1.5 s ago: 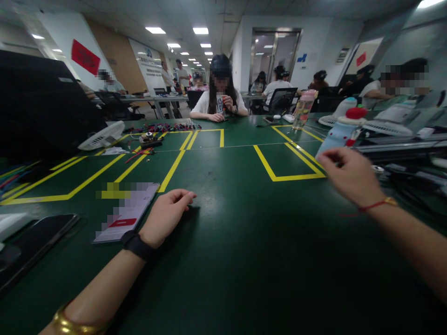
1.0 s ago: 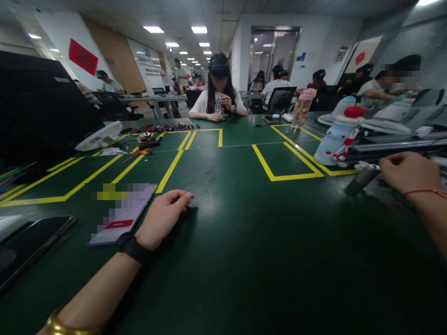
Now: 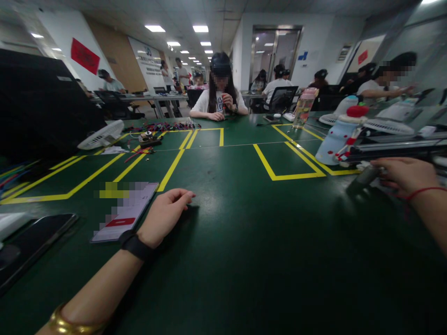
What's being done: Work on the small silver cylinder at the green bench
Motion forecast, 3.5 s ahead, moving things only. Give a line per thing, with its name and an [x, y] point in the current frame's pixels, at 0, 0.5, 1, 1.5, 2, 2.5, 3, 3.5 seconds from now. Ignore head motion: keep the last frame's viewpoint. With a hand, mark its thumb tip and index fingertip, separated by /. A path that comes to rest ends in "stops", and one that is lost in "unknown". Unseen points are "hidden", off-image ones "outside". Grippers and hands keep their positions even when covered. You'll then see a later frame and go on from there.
small silver cylindrical motor: [365, 178] [326, 193] [254, 219] [250, 221] [250, 220] [260, 214] [368, 169] [365, 179]
tiny metal gear: hidden hidden hidden [249, 218] [238, 206] [241, 232] stops
left hand: [195, 193]/[195, 198] [196, 192]/[195, 198] [197, 193]/[196, 198] [242, 216]/[251, 211] [237, 211]/[241, 212] [235, 223]/[238, 221] [189, 189]/[190, 195] [194, 191]/[194, 196]

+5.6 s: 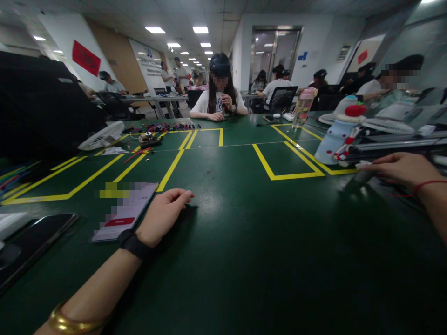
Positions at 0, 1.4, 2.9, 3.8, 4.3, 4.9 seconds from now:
small silver cylindrical motor: [359, 180] [255, 217] [349, 175] stops
left hand: [194, 192]/[195, 197] [239, 216]/[241, 215] [198, 193]/[198, 194] stops

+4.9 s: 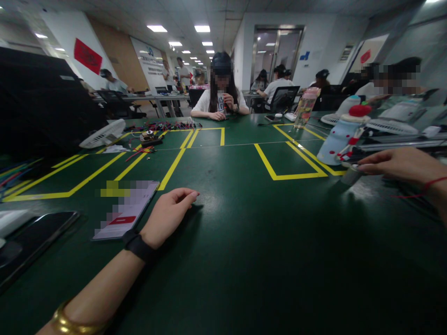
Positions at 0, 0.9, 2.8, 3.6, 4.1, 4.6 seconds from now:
small silver cylindrical motor: [351, 177] [248, 216] hidden [355, 177] stops
tiny metal gear: hidden [248, 212] [240, 227] hidden hidden hidden
left hand: [199, 193]/[199, 196] [226, 205]/[231, 203] [205, 196]/[204, 203] [207, 198]/[206, 206] [205, 196]/[204, 201] [205, 196]/[205, 201]
right hand: [357, 168]/[362, 166] [250, 230]/[249, 204] unknown

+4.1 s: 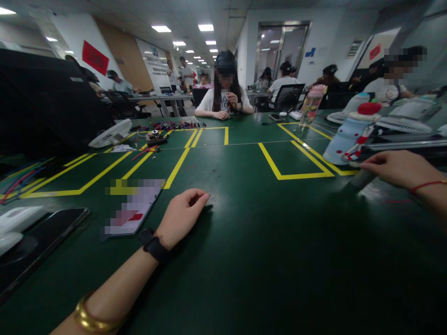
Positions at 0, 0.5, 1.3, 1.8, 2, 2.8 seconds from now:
small silver cylindrical motor: [362, 178] [362, 178] [362, 178] [362, 176] [362, 176] [257, 218]
left hand: [209, 195]/[209, 200] [210, 195]/[210, 200] [210, 196]/[210, 200] [209, 196]/[210, 201] [210, 196]/[210, 202] [238, 207]/[243, 201]
right hand: [361, 166]/[367, 167] [367, 165]/[375, 165] [368, 170]/[373, 169] [355, 178]/[370, 168] [355, 175]/[373, 166] [257, 234]/[258, 208]

